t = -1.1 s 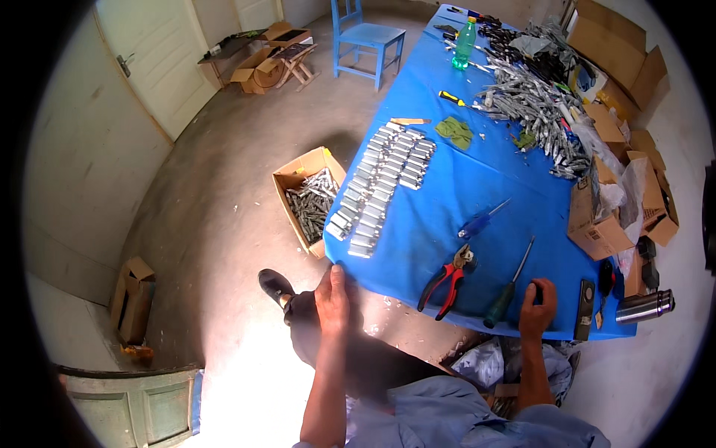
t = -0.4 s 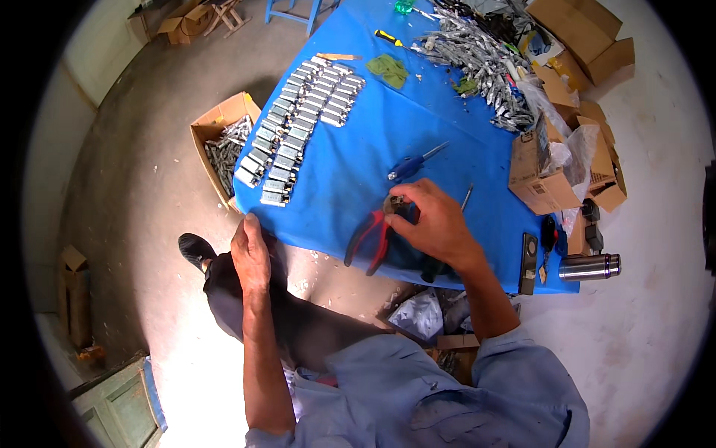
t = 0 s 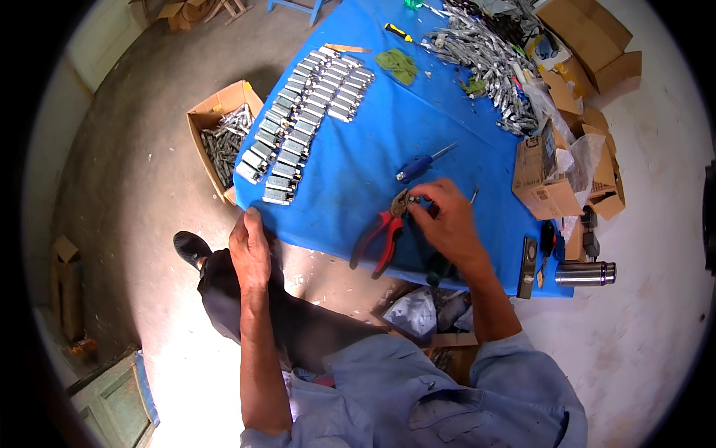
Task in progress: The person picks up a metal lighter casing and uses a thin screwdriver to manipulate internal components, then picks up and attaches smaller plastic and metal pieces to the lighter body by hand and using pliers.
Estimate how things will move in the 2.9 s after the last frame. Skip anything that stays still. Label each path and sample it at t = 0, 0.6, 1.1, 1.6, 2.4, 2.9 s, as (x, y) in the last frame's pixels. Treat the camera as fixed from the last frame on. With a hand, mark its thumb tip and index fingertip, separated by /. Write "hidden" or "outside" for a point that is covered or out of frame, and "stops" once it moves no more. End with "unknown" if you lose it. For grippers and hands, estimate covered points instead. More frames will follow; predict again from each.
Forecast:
metal lighter casing: (415, 200) (365, 141) (338, 127) stops
left hand: (248, 207)/(263, 228) (250, 207)/(266, 224) (251, 208)/(267, 229) (251, 208)/(269, 224) (246, 207)/(262, 219) (233, 207)/(252, 205)
right hand: (412, 206)/(415, 195) (377, 147)/(382, 140) (346, 136)/(351, 129) (343, 135)/(349, 129) (470, 211)/(474, 208) (474, 255)/(476, 249)

